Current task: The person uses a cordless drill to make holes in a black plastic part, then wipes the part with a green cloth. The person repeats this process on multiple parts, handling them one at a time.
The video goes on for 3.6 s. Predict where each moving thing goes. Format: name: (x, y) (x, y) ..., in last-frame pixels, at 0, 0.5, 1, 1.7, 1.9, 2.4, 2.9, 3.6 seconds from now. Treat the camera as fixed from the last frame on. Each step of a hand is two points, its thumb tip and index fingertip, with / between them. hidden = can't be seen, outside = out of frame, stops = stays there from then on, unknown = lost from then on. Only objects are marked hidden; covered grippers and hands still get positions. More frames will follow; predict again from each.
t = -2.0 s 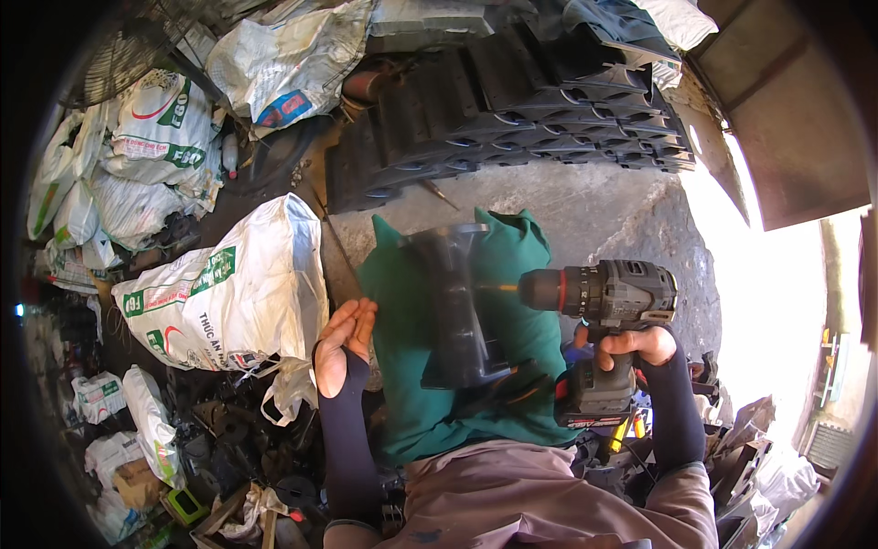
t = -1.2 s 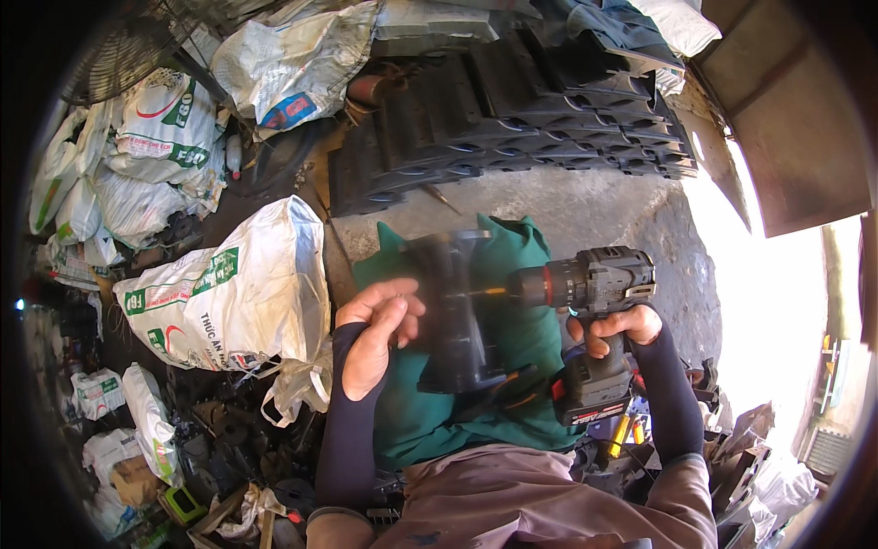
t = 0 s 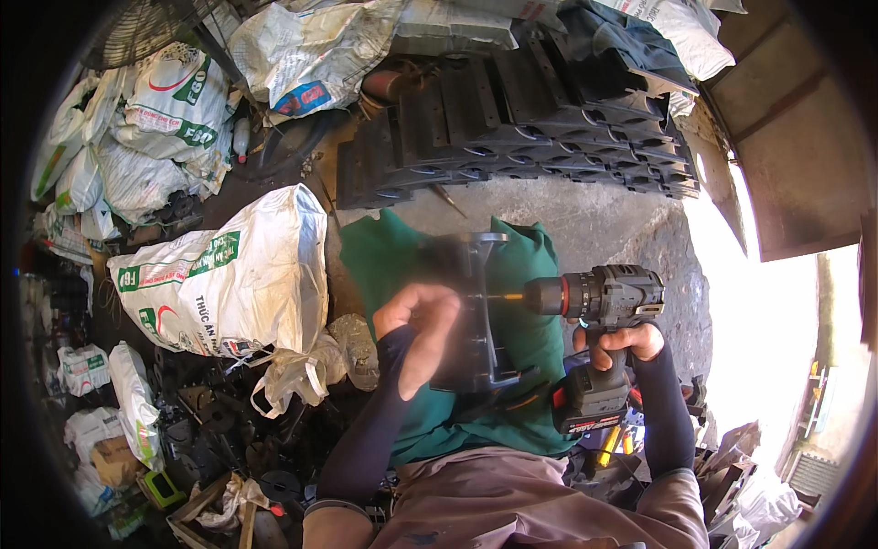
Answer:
cordless drill: (608, 310) (610, 309) (609, 304) (605, 308) (604, 310) (606, 311) (619, 334) (616, 350)
left hand: (454, 301)/(452, 297) (452, 302)/(451, 299) (455, 305)/(449, 298) (450, 300)/(449, 294) (413, 241)/(437, 245) (401, 240)/(457, 249) (347, 309)/(350, 297) (441, 342)/(439, 337)
right hand: (608, 341)/(581, 315) (608, 337)/(581, 308) (607, 332)/(579, 303) (597, 340)/(571, 311) (596, 344)/(572, 313) (594, 348)/(570, 321) (614, 367)/(592, 334) (607, 387)/(585, 354)

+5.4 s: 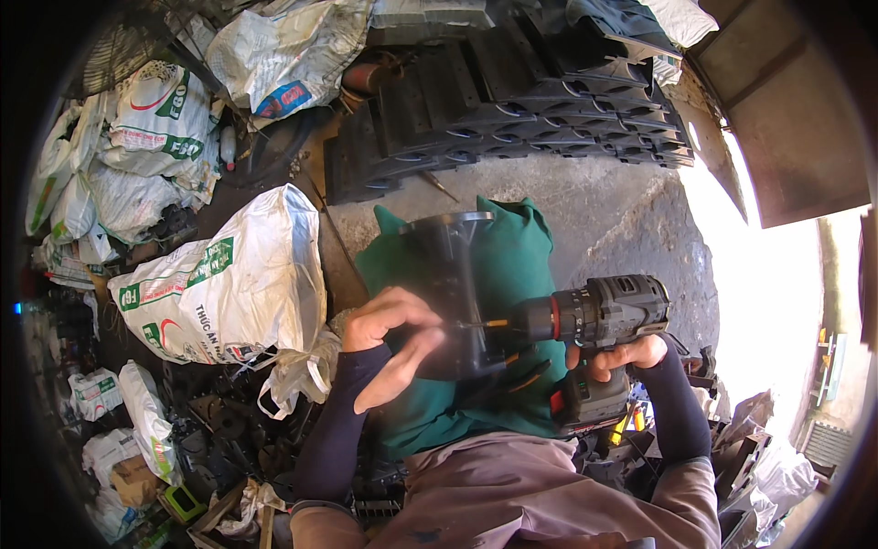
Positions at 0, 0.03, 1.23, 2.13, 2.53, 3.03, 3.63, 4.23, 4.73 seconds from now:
cordless drill: (609, 323) (609, 323) (621, 340) (648, 298) (653, 305) (660, 308) (659, 320) (640, 275) (593, 237)
left hand: (436, 333)/(431, 328) (436, 332)/(432, 327) (352, 297)/(463, 280) (296, 391)/(294, 389) (364, 345)/(362, 345) (378, 351)/(375, 355) (389, 351)/(383, 353) (350, 327)/(353, 327) (425, 243)/(421, 235)
right hand: (600, 362)/(576, 333) (600, 361)/(575, 332) (634, 337)/(605, 332) (639, 316)/(635, 295) (645, 327)/(639, 316) (649, 339)/(649, 316) (647, 342)/(649, 312) (627, 307)/(611, 269) (592, 266)/(562, 245)

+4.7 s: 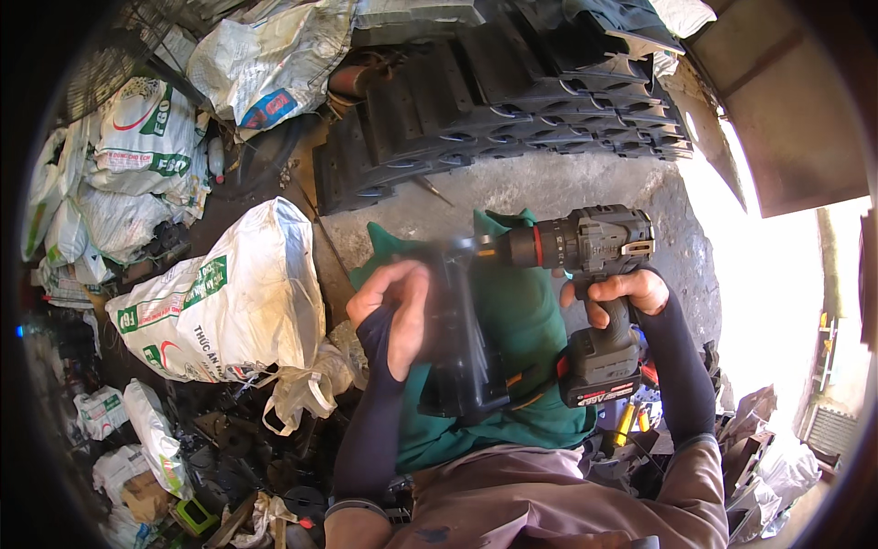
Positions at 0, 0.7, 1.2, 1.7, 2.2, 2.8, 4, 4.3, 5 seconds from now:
cordless drill: (598, 261) (597, 259) (597, 258) (595, 253) (593, 254) (592, 259) (615, 287) (629, 304) (643, 332)
black plastic part with round flange: (456, 329) (455, 327) (456, 328) (455, 327) (449, 328) (435, 335) (455, 353) (463, 345) (316, 379)
left hand: (422, 274)/(417, 264) (424, 277)/(423, 267) (425, 274)/(423, 264) (428, 271)/(425, 261) (425, 267)/(427, 264) (387, 243)/(395, 244) (419, 331)/(397, 272) (484, 341)/(445, 286) (353, 415)/(313, 392)
right hand: (598, 293)/(565, 269) (597, 294)/(562, 269) (597, 292)/(562, 270) (595, 288)/(560, 268) (591, 289)/(557, 268) (584, 299)/(557, 274) (606, 322)/(584, 289) (612, 330)/(607, 320) (623, 357)/(624, 336)

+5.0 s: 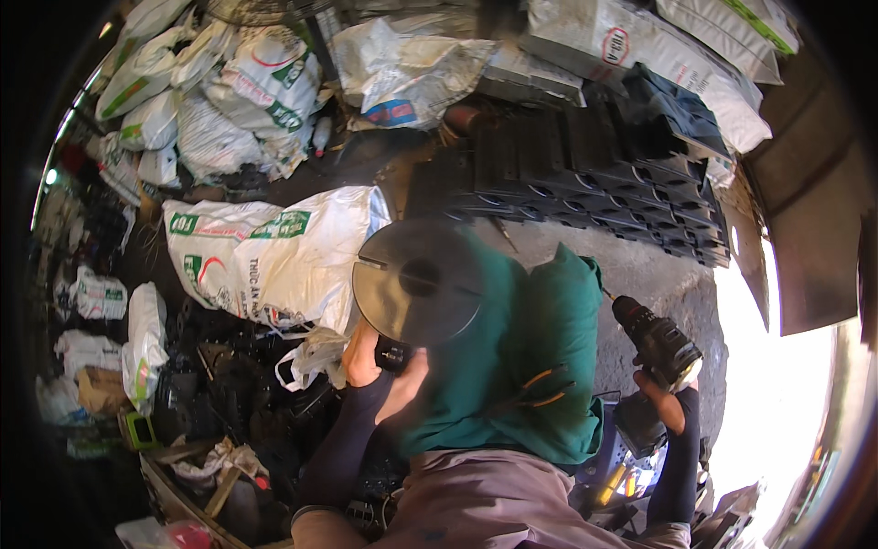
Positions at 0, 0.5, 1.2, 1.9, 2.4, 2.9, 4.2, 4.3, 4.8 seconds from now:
cordless drill: (658, 357) (600, 349) (594, 339) (607, 329) (656, 311) (626, 328) (594, 368) (595, 368) (609, 362)
black plastic part with round flange: (414, 292) (236, 393) (229, 400) (220, 397) hidden hidden hidden hidden hidden
left hand: (414, 350)/(396, 311) (226, 406)/(230, 397) (230, 411)/(228, 411) (230, 413)/(221, 420) (291, 354)/(283, 350) (474, 393)/(455, 342) (473, 322)/(463, 280) (468, 328)/(458, 285) (416, 276)/(407, 263)
right hand: (639, 375)/(643, 358) (581, 350)/(581, 337) (569, 335)/(573, 327) (599, 319)/(602, 317) (638, 328)/(640, 330) (608, 322)/(612, 328) (553, 378)/(560, 379) (552, 383)/(558, 383) (598, 368)/(601, 363)

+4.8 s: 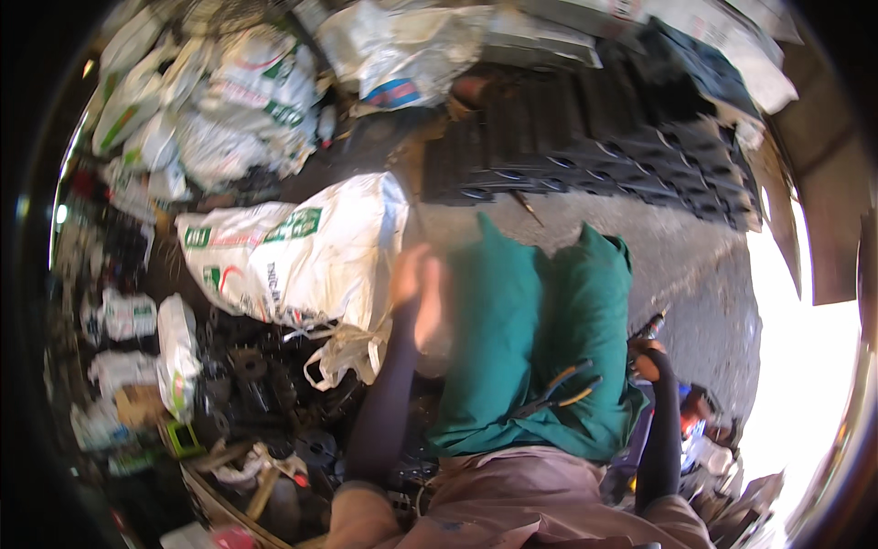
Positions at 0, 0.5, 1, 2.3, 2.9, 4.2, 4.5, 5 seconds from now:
black ribbed triangular plastic panel: hidden hidden hidden hidden (443, 242) (478, 147) (498, 140) (684, 208)
left hand: (431, 274)/(420, 259) (318, 247)/(302, 243) (369, 261)/(366, 263) (376, 219)/(372, 221) (403, 229)/(404, 227) (376, 256)/(373, 261) (387, 258)/(394, 262) (381, 277)/(398, 272)
right hand: (631, 350)/(634, 343) (580, 255)/(582, 231) (559, 251)/(563, 228) (508, 250)/(509, 225) (509, 227)/(507, 201) (519, 187)/(524, 187) (533, 180)/(542, 173) (687, 285)/(690, 242)

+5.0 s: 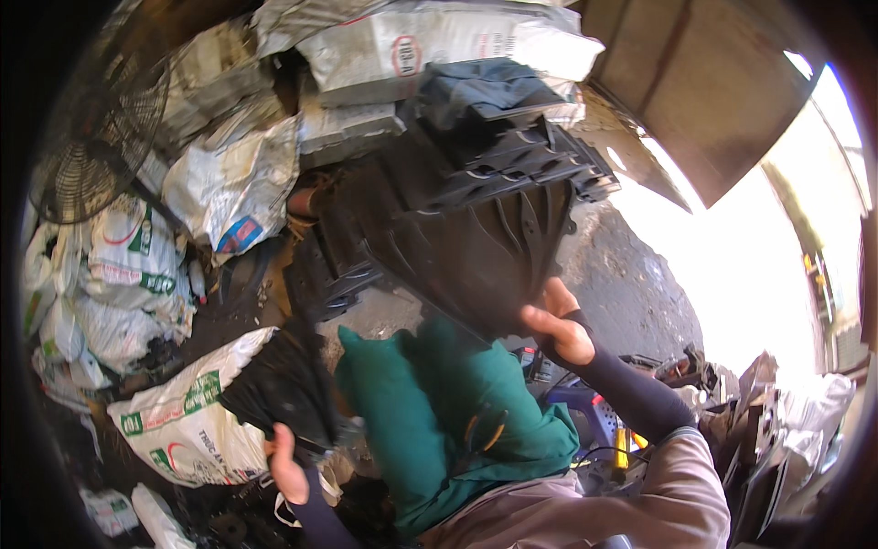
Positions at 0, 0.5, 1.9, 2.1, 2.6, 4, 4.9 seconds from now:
black ribbed triangular plastic panel: (477, 258) (528, 347) (415, 374) (415, 374) (415, 374) (415, 374) (455, 308)
black ribbed triangular plastic panel: (285, 387) (403, 393) (352, 429) (350, 436) (396, 468) (400, 479) (378, 428)
yellow-handled knife: hidden hidden (624, 453) (623, 434) (446, 420) (413, 422) (559, 273)
left hand: (277, 424)/(290, 412) (411, 402)/(382, 388) (353, 451)/(312, 419) (312, 461)/(310, 421) (356, 481)/(356, 407) (364, 486)/(357, 428) (331, 430)/(343, 434)
right hand: (525, 312)/(516, 269) (553, 384)/(537, 351) (612, 434)/(619, 430) (620, 417)/(627, 407) (464, 431)/(414, 390) (412, 429)/(381, 367) (544, 251)/(536, 232)

